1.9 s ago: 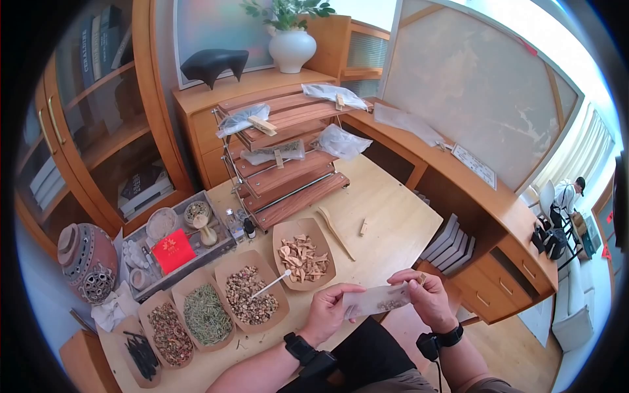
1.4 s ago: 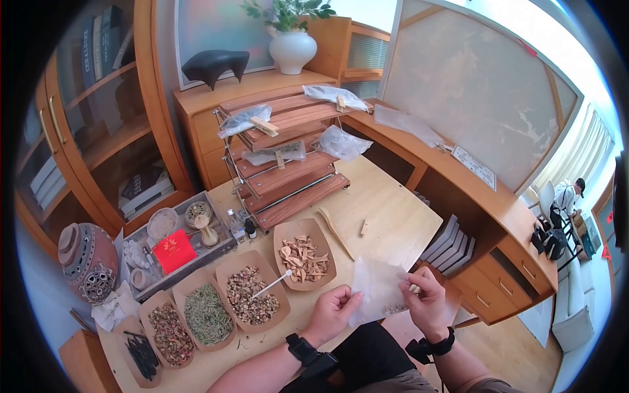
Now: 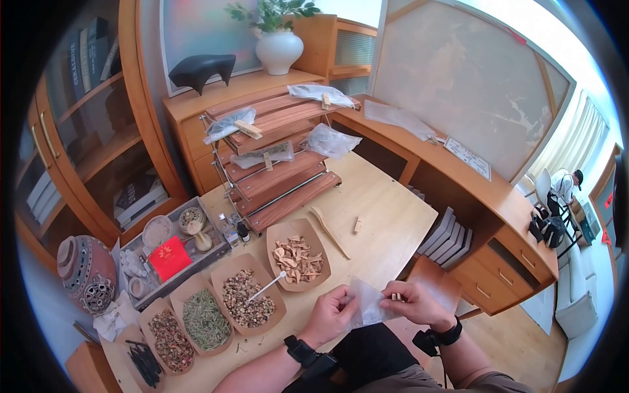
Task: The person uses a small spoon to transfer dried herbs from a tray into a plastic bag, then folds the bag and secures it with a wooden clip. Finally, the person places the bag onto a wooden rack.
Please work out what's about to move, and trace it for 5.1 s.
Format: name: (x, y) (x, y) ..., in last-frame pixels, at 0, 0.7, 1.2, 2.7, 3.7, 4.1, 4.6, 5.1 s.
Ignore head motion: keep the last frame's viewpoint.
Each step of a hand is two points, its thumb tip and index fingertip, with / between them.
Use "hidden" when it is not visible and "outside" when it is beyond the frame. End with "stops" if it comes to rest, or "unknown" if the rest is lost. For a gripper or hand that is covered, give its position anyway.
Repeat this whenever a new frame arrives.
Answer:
right hand: (382, 302)/(376, 294) (380, 294)/(372, 288) (376, 293)/(371, 293) (384, 299)/(370, 289) (376, 300)/(372, 295) (371, 305)/(371, 302) (374, 305)/(374, 301) (380, 314)/(360, 299)

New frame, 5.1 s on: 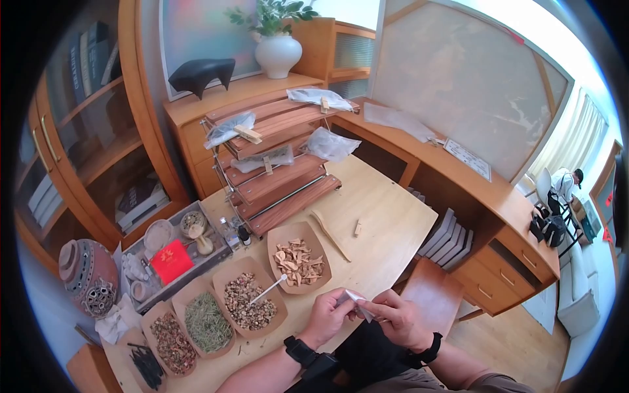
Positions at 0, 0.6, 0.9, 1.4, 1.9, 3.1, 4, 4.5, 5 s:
left hand: (356, 299)/(363, 298) (359, 297)/(365, 300) (367, 304)/(369, 305) (354, 293)/(358, 304) (360, 299)/(357, 295) (369, 307)/(369, 311) (361, 312)/(365, 310) (359, 311)/(362, 314) (363, 316)/(361, 319)
right hand: (381, 316)/(360, 301) (386, 318)/(371, 300) (371, 315)/(368, 312) (367, 313)/(364, 316) (371, 311)/(365, 319) (383, 239)/(382, 242) (381, 233)/(378, 230) (384, 233)/(377, 232) (391, 228)/(387, 222)

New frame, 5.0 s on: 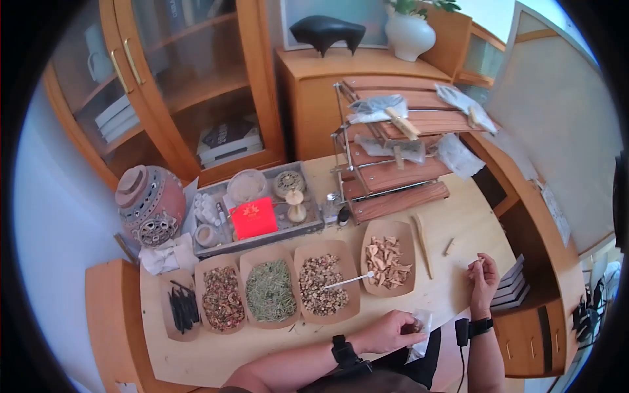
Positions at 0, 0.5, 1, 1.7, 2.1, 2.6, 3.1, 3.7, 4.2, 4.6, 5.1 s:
small translucent bag of dried herbs: (420, 332) (419, 332) (418, 333) (423, 321) (427, 325) (425, 334) (426, 332) (426, 330) (428, 327) (429, 327) (488, 253)
wooden clip: hidden (480, 293) (472, 320) (460, 333) (447, 328) (443, 333) (439, 327) (443, 326) (436, 329) (441, 327) (505, 251)
left hand: (423, 338)/(418, 339) (422, 334)/(425, 333) (420, 335)/(422, 333) (423, 319)/(422, 323) (427, 331)/(428, 323) (427, 343)/(431, 327) (428, 339)/(430, 326) (425, 330)/(426, 328) (425, 326)/(419, 329) (428, 327)/(419, 332) (426, 320)/(423, 323)
right hand: (479, 261)/(477, 254) (485, 295)/(477, 280) (468, 327)/(470, 306) (464, 338)/(466, 329) (455, 329)/(458, 324) (453, 331)/(453, 326) (453, 326)/(450, 322) (444, 336)/(441, 322) (447, 325)/(440, 320) (442, 327)/(438, 321) (495, 254)/(496, 243)

